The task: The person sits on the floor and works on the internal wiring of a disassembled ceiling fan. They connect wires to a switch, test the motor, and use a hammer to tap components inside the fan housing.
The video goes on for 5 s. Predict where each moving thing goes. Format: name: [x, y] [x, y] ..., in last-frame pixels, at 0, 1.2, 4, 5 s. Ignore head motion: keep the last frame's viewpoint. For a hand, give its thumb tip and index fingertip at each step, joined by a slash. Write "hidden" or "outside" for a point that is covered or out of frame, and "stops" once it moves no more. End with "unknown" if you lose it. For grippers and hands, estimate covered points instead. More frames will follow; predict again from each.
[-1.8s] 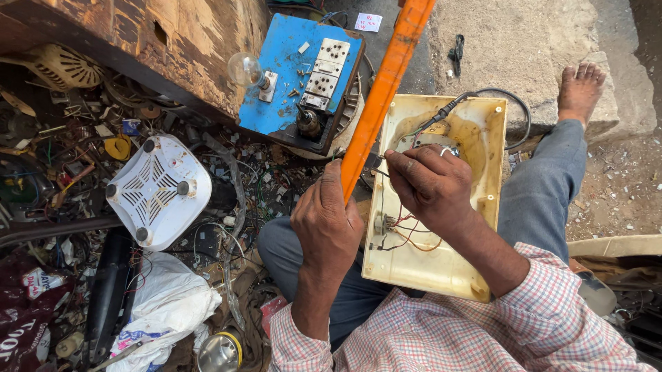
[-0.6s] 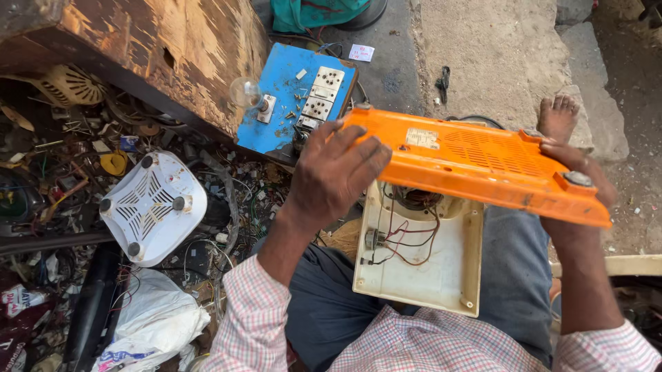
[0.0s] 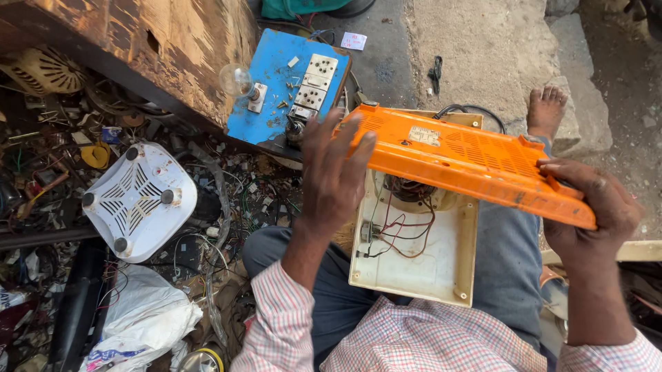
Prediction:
orange plastic base cover: [463, 163] [469, 160] [474, 162] [389, 223]
grey-brown cloth rag: [224, 308] [224, 308] [206, 315] [442, 187]
left hand: [362, 159]/[367, 144] [409, 165]/[403, 162] [219, 299]/[212, 299] [405, 198]/[416, 171]
right hand: [536, 181]/[553, 167] [556, 188]/[557, 181] [582, 217]/[566, 191] [501, 191]/[478, 205]

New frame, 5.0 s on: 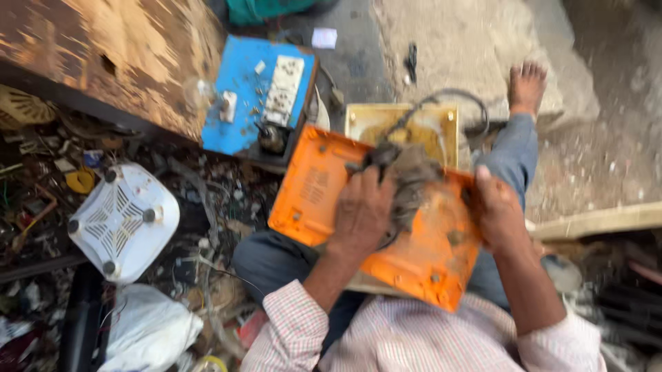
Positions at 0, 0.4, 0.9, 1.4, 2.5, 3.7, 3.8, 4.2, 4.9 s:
orange plastic base cover: [378, 217] [377, 222] [395, 222] [387, 217] [567, 6] [385, 194] [395, 210] [385, 208] [440, 150]
grey-brown cloth rag: [405, 181] [388, 173] [310, 215] [318, 182] [259, 219] [383, 188] [439, 176] [432, 175] [329, 146]
left hand: [386, 191]/[394, 163] [380, 203]/[379, 182] [310, 204]/[305, 201] [345, 204]/[346, 197] [236, 222]/[235, 212] [454, 188]/[455, 188] [450, 199]/[460, 184] [444, 200]/[449, 185] [312, 150]/[313, 146]
right hand: [484, 174]/[464, 189] [481, 177]/[459, 195] [484, 177]/[467, 191] [479, 171]/[458, 184] outside [504, 143]/[471, 152] [514, 149]/[475, 155] [504, 146]/[465, 155] [581, 123]/[536, 138]

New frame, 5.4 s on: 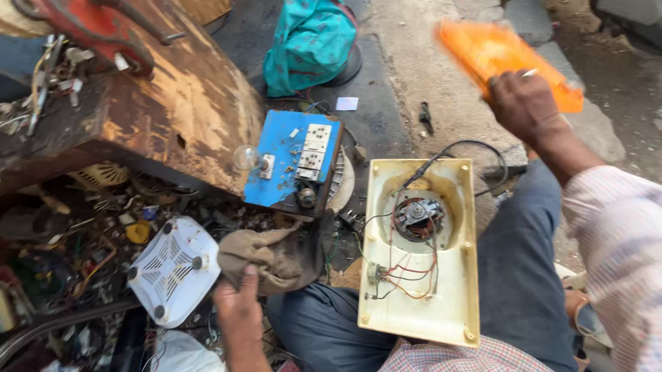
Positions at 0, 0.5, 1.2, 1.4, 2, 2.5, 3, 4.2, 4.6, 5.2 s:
orange plastic base cover: [504, 62] [539, 73] [467, 226] [426, 207] [323, 178] [308, 214] [368, 186] [381, 163] [385, 165] [384, 169]
grey-brown cloth rag: [271, 258] [200, 309] [244, 307] stops
left hand: [249, 265]/[251, 254] [186, 314]/[157, 334] [353, 244]/[350, 200] [328, 237]/[331, 217] [292, 277]/[278, 266] [281, 301]/[276, 288] [331, 285]/[315, 267] [352, 243]/[338, 227] [351, 242]/[338, 226] [342, 251]/[336, 230]
right hand: [479, 91]/[491, 82] [541, 52]/[577, 21] [644, 169]/[598, 169] [579, 171]/[618, 135] [431, 269]/[427, 261] [442, 309]/[441, 303] [429, 211]/[433, 205] [405, 187]/[410, 184] [410, 186]/[415, 183] [404, 191]/[404, 184]

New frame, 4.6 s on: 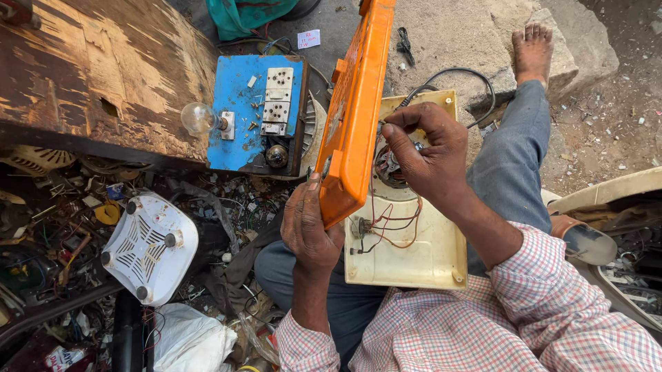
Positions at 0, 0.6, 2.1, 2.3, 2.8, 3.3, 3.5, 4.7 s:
orange plastic base cover: [357, 109] [357, 113] [336, 106] [339, 112] [349, 118] [346, 117] [341, 120] [353, 150]
left hand: [330, 198]/[312, 184] [322, 209]/[310, 189] [311, 199]/[294, 178] [313, 204]/[297, 181] [320, 212]/[304, 192] [318, 210]/[304, 191] [315, 207]/[301, 190] [317, 231]/[314, 213]
right hand: [388, 129]/[393, 125] [382, 136]/[381, 128] [323, 204]/[317, 202] [382, 187]/[372, 180] [355, 210]/[346, 183] [333, 210]/[324, 198] [345, 212]/[339, 201] [382, 181]/[380, 174]

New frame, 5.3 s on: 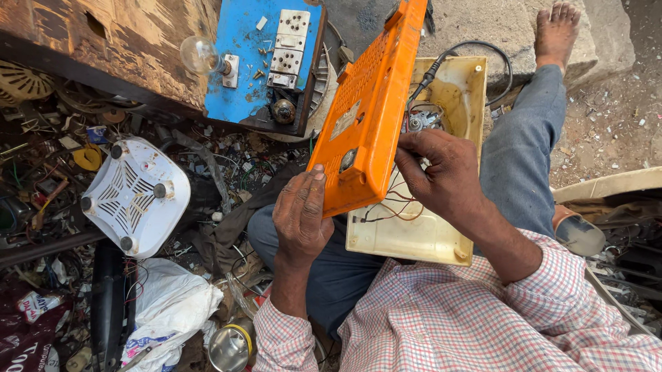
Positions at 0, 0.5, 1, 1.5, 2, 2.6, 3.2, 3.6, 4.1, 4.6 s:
orange plastic base cover: [367, 112] [362, 115] [362, 116] [367, 116] [422, 167] [424, 154] [419, 153] [420, 153] [421, 154] [421, 159]
cream motor housing with wiring: [422, 170] [422, 170] [422, 170] [422, 170] [359, 102] [361, 96] hidden hidden hidden hidden
left hand: [317, 197]/[319, 175] [315, 200]/[315, 176] [327, 210]/[323, 185] [345, 216]/[347, 200] [400, 266]/[411, 247] [396, 266]/[351, 212] [399, 271]/[362, 224] [385, 254]/[363, 224] stops
right hand: [395, 153]/[395, 144] [387, 153]/[388, 143] [392, 150]/[393, 144] [505, 114]/[476, 97] [473, 177]/[467, 154] [457, 172]/[476, 141] [463, 175]/[478, 145] [473, 175]/[484, 148] [474, 175]/[487, 151] [459, 142]/[489, 95]

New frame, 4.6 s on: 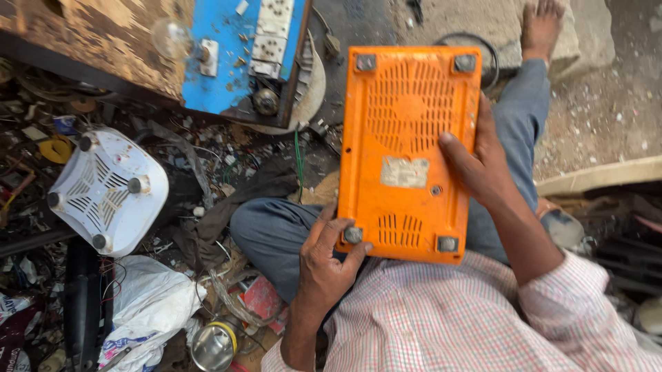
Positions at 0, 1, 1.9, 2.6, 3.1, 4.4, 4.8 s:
orange plastic base cover: [409, 153] [452, 152] [457, 149] [436, 144] [449, 142] [456, 147] [449, 141]
cream motor housing with wiring: hidden [423, 220] [354, 142] [353, 162] [349, 165] [336, 194] [335, 182]
small metal screw: hidden hidden [240, 63] [240, 63] hidden [314, 224] hidden
left hand: [369, 245]/[350, 221] [410, 175]/[363, 162] [396, 198]/[353, 161] [370, 214]/[341, 180] [274, 41]/[273, 46] [322, 218]/[322, 210] [317, 152]/[321, 146]
right hand: [446, 136]/[476, 88] [460, 91]/[457, 79] [415, 207]/[407, 143] [428, 207]/[401, 151] [422, 208]/[393, 150] [437, 155]/[436, 98] [514, 88]/[529, 64]

